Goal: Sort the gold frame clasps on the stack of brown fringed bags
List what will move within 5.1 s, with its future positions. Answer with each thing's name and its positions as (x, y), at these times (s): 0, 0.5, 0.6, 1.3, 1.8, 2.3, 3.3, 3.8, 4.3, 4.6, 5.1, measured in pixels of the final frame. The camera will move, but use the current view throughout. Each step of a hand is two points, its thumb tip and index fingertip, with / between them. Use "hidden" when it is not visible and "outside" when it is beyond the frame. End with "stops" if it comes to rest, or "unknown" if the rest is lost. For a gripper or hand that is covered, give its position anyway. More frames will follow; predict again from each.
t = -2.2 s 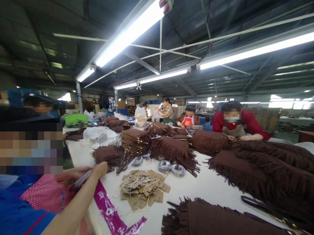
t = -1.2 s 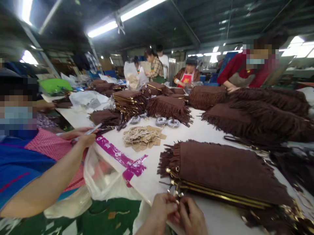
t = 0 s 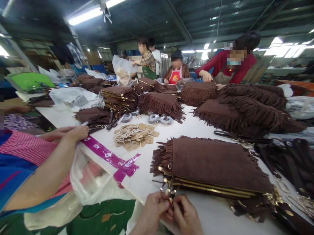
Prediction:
stack of brown fringed bags with gold clasps: (216, 168) (213, 168) (214, 167) (216, 163) (212, 160) (214, 154) (212, 152) (211, 152) (210, 155) stops
left hand: (173, 202)/(171, 201) (170, 188)/(168, 192) (169, 185)/(167, 189) (178, 164)/(174, 169) (168, 182)/(168, 180) (181, 183)/(179, 183) (174, 154)/(180, 152) (174, 157)/(178, 156) (177, 163)/(177, 158) (177, 163)/(175, 153) (174, 160)/(173, 156)
right hand: (174, 202)/(173, 207) (212, 193)/(212, 180) (214, 191)/(213, 178) (212, 183)/(213, 170) (220, 172)/(212, 156) (221, 163)/(214, 142) (217, 162)/(211, 142) (217, 166)/(209, 145) (216, 166)/(208, 147) stops

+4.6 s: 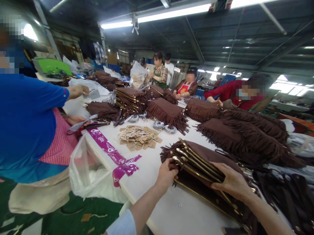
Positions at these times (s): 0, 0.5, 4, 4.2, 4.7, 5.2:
left hand: (178, 172)/(177, 162) (175, 167)/(174, 164) (163, 164)/(168, 173) (165, 171)/(167, 172) (176, 179)/(177, 171) (180, 181)/(178, 176)

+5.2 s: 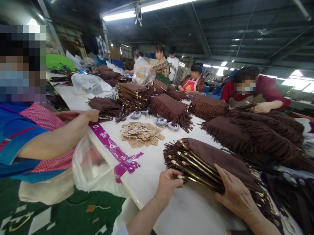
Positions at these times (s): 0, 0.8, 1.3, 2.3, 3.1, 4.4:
left hand: (184, 182)/(181, 177) (190, 181)/(189, 178) (185, 182)/(190, 184) (182, 183)/(188, 186) (182, 186)/(186, 187) (170, 171)/(167, 168)
right hand: (222, 187)/(217, 165) (211, 189)/(208, 170) (194, 185)/(189, 180) (192, 184)/(188, 185) (192, 184)/(190, 187) unknown

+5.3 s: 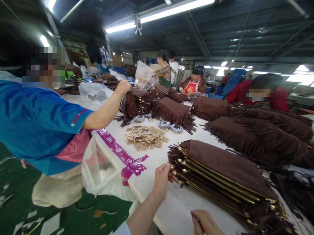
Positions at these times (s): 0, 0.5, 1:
left hand: (171, 163)/(174, 169) (174, 169)/(178, 176) (178, 177)/(185, 179)

